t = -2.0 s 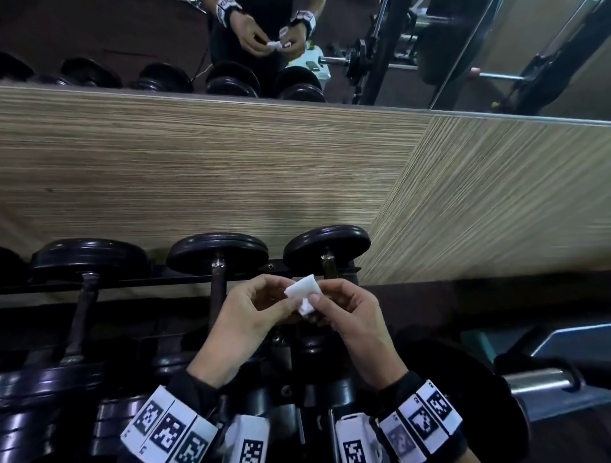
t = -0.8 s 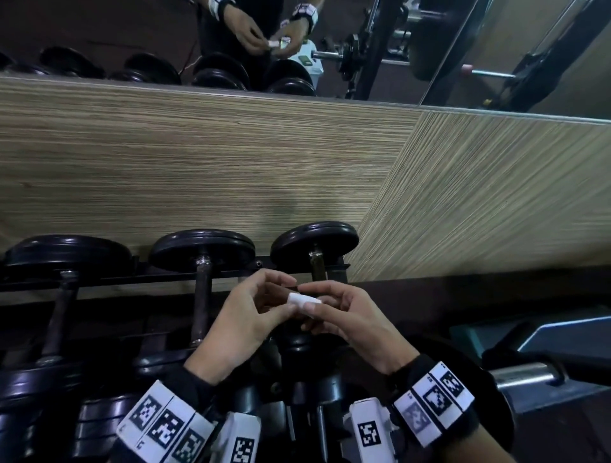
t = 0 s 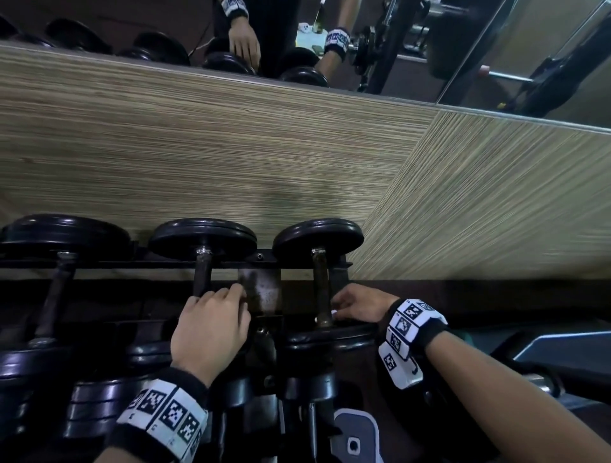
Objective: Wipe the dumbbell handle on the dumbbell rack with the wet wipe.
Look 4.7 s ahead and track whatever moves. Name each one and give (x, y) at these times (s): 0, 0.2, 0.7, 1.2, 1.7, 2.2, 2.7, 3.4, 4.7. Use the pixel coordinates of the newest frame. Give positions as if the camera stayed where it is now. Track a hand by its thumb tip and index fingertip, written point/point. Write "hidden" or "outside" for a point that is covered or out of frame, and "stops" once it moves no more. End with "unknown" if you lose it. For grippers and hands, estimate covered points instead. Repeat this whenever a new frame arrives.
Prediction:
white wet wipe: (334, 313) (339, 317) (322, 318) (336, 314) (322, 319) (334, 312) (320, 320) (324, 306) (312, 318)
left hand: (243, 312)/(240, 306) (243, 311)/(238, 307) (243, 311)/(238, 310) (244, 312)/(239, 310) (245, 311)/(238, 311) (243, 311)/(238, 312) (243, 313)/(238, 313) (330, 312)/(332, 307) (320, 318)/(315, 322)
right hand: (330, 317)/(328, 320) (335, 317)/(336, 323) (329, 319)/(320, 319) (331, 316)/(333, 319) (322, 319)/(318, 318) (332, 316)/(335, 320) (321, 318)/(316, 317) (328, 308)/(327, 301) (354, 291)/(343, 293)

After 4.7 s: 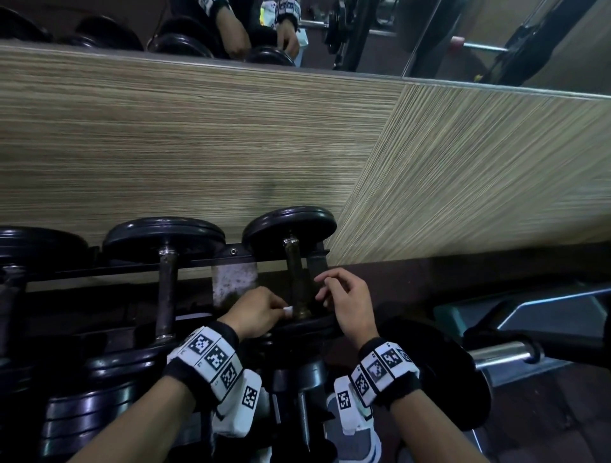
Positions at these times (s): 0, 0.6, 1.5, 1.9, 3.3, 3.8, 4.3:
white wet wipe: (287, 311) (290, 312) (309, 266) (308, 251) (301, 244) (305, 250) (291, 249)
left hand: (295, 310)/(292, 315) (297, 309)/(297, 309) (278, 292)/(283, 294) (278, 290)/(284, 295) (278, 293)/(288, 298) stops
right hand: (328, 280)/(317, 283) (328, 280)/(316, 284) (307, 263)/(305, 265) (304, 247)/(299, 252) (305, 246)/(301, 239) (302, 255)/(296, 253) (296, 250)/(289, 247)

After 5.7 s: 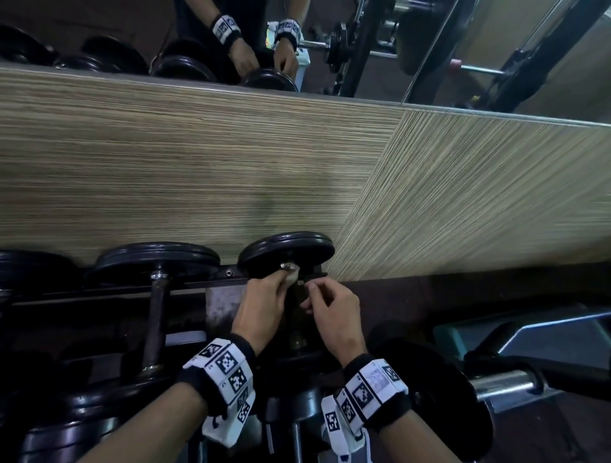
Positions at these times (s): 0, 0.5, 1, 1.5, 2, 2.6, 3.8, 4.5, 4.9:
white wet wipe: (290, 276) (271, 283) (289, 277) (272, 277) (298, 283) (310, 275) (307, 302) (307, 314) (309, 324)
left hand: (290, 278)/(294, 273) (271, 286)/(270, 285) (285, 281)/(287, 278) (271, 276)/(278, 276) (298, 284)/(300, 280) (160, 334)/(162, 340) (159, 328)/(161, 333) stops
right hand: (310, 284)/(304, 289) (311, 285)/(303, 288) (309, 285)/(303, 289) (310, 286)/(301, 287) (300, 285)/(296, 269) (304, 274)/(306, 278) (305, 300)/(301, 305) (305, 312)/(303, 321) (307, 322)/(305, 327)

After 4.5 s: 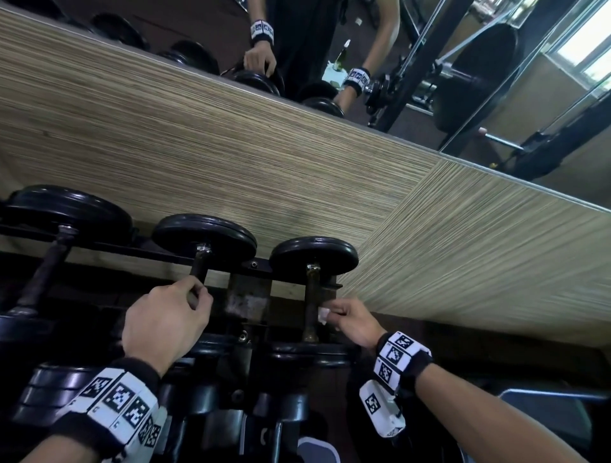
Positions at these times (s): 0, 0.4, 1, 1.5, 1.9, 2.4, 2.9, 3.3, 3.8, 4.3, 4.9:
white wet wipe: (324, 314) (324, 324) (323, 332) (324, 304) (326, 278) (327, 295) (317, 333) (314, 275) (310, 279) (302, 326) (303, 334)
left hand: (205, 288)/(203, 296) (206, 288)/(204, 295) (205, 289)/(205, 296) (205, 289)/(204, 299) (204, 288)/(204, 297) (205, 286)/(203, 297) (203, 286)/(203, 295) (202, 287)/(201, 294) (203, 285)/(202, 294) (201, 285)/(200, 294) (221, 294)/(219, 300)
right hand: (322, 312)/(319, 320) (322, 322)/(320, 326) (318, 330)/(318, 336) (327, 310)/(322, 310) (331, 282)/(325, 280) (330, 297)/(324, 293) (319, 332)/(317, 335) (319, 279)/(311, 273) (319, 283)/(309, 277) (307, 322)/(299, 321) (304, 330)/(301, 331)

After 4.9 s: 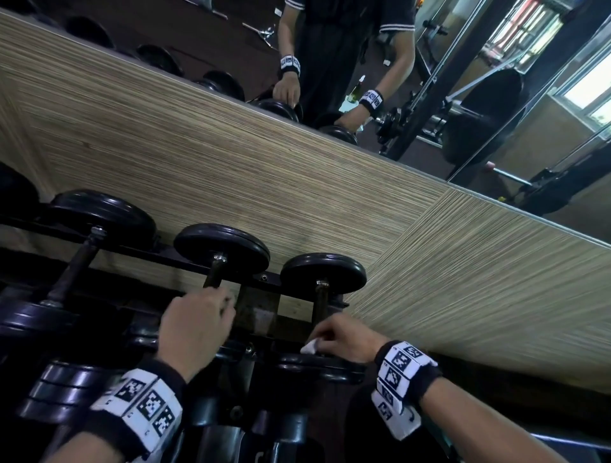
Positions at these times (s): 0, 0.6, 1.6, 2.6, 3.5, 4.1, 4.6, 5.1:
white wet wipe: (309, 347) (301, 292) (306, 331) (309, 293) (306, 324) (306, 337) (312, 293) (306, 342)
left hand: (235, 300)/(232, 307) (303, 290)/(302, 291) (309, 334)/(310, 337) (311, 299)/(320, 296) (308, 322)/(317, 325) (313, 339)/(312, 345) (309, 298)/(318, 297) (314, 344)/(313, 348)
right hand: (311, 344)/(307, 345) (356, 318)/(346, 322) (362, 322)/(348, 327) stops

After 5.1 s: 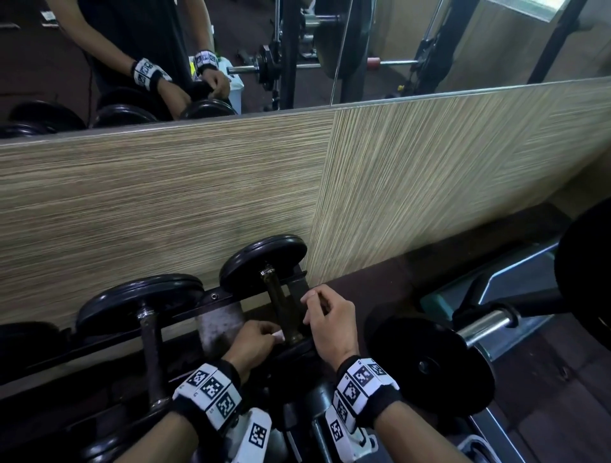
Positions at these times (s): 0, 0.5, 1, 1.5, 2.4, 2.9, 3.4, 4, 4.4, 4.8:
white wet wipe: (279, 335) (254, 330) (174, 366) (177, 381) (158, 397) (178, 384) (149, 402) (175, 386) (137, 405) (178, 380)
left hand: (286, 332)/(289, 336) (256, 333)/(252, 327) (101, 391)/(89, 386) (11, 435)/outside (3, 441)/outside (4, 441)/outside (6, 441)/outside (6, 439)/outside (9, 443)/outside (75, 400)/(78, 400)
right hand: (311, 295)/(305, 307) (277, 307)/(274, 305) (174, 365)/(179, 372) (173, 388)/(182, 391) (146, 405)/(163, 394) (170, 393)/(181, 390) (138, 410)/(153, 397) (170, 391)/(179, 389) (127, 412)/(141, 403) (173, 382)/(182, 385)

